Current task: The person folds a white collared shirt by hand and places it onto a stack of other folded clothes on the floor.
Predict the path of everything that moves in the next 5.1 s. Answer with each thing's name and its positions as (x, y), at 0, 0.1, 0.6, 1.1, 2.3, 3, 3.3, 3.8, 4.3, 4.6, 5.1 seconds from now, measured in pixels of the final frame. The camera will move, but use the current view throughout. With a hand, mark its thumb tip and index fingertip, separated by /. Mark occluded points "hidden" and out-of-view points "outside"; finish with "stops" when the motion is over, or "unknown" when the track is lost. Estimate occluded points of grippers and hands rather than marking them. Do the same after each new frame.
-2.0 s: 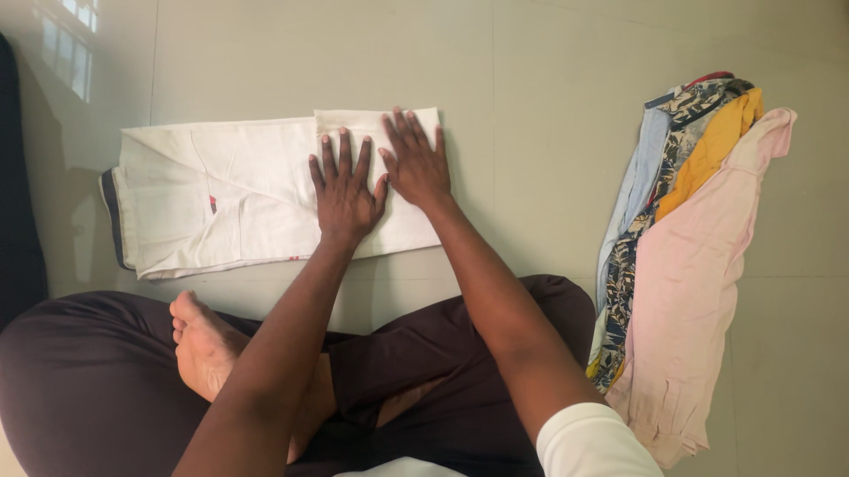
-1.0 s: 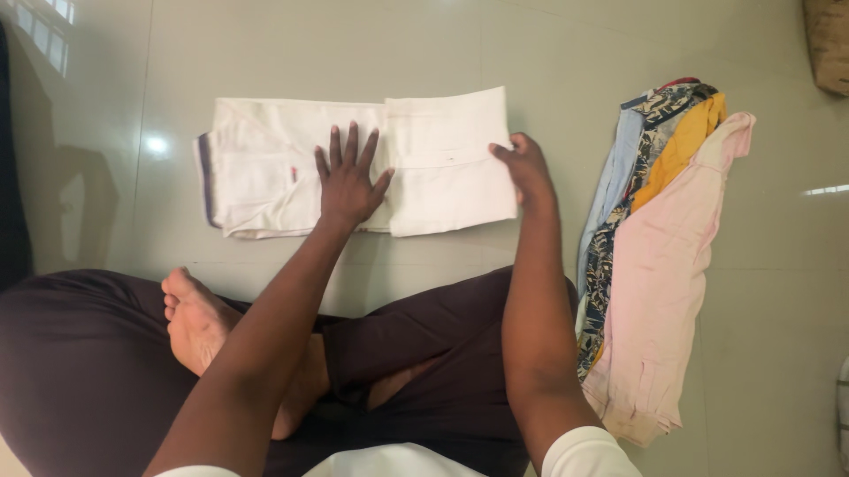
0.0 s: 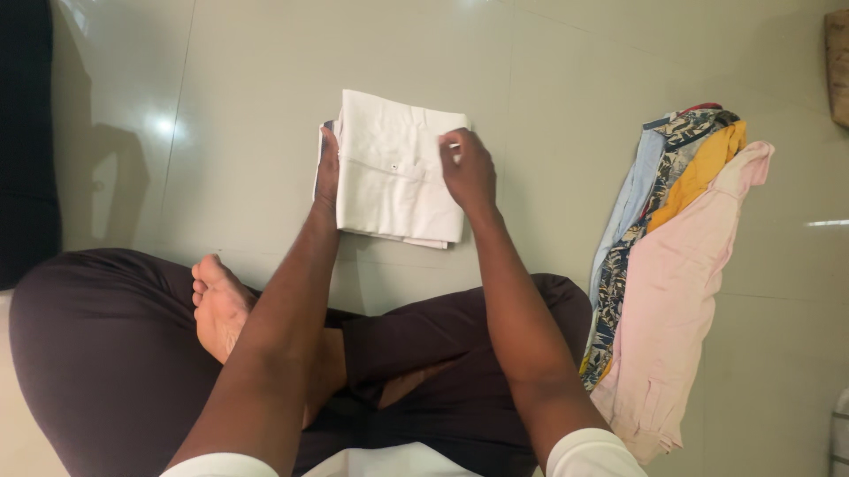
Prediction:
white collared shirt: (395, 170) (400, 171) (398, 162) (399, 119) (404, 177) (401, 199) (401, 197) (402, 199) (406, 204) (406, 196) (403, 192)
left hand: (323, 129)/(365, 120) (328, 126)/(366, 117) (349, 144)/(344, 108) (323, 89)/(377, 93) (357, 160)/(327, 152) (346, 219)/(330, 232) (350, 222)/(328, 239) (343, 222)/(328, 225) (356, 170)/(333, 167) (351, 124)/(344, 126) (350, 133)/(332, 142)
right hand: (436, 150)/(440, 142) (437, 161)/(444, 138) (435, 158)/(466, 140) (443, 192)/(423, 160) (455, 200)/(469, 197) (454, 225)/(462, 222) (450, 227)/(460, 224) (458, 223)/(464, 219) (468, 179)/(478, 183) (468, 158)/(474, 160) (469, 160)/(472, 163)

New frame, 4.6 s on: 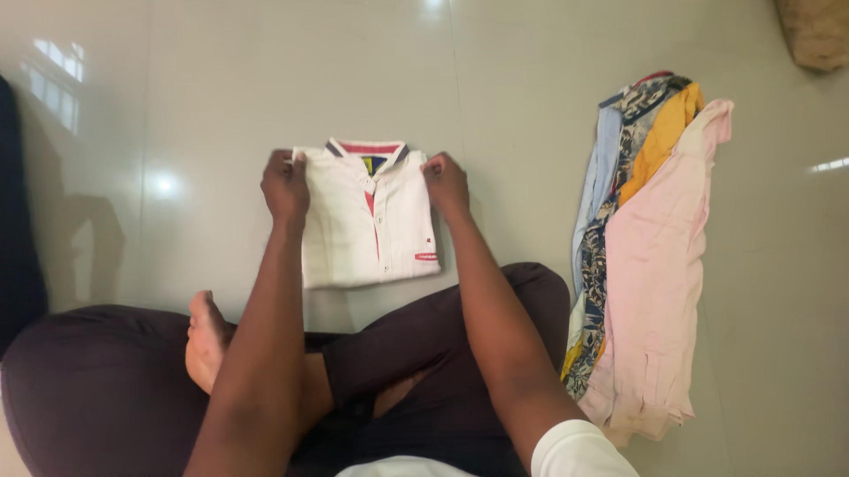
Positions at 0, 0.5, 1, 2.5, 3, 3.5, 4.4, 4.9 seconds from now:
white collared shirt: (367, 215) (364, 211) (365, 214) (351, 207) (351, 206) (354, 206) (369, 197) (358, 199)
left hand: (303, 156)/(297, 160) (302, 165)/(288, 176) (302, 187)/(274, 184) (339, 220)/(300, 188) (299, 246)/(288, 247) (300, 241)/(272, 242) (368, 253)/(365, 222) (359, 291)/(357, 249)
right hand: (423, 168)/(430, 169) (423, 170)/(429, 172) (426, 180)/(432, 176) (382, 212)/(402, 176) (418, 240)/(424, 231) (414, 210)/(430, 201) (382, 213)/(385, 204) (357, 225)/(364, 207)

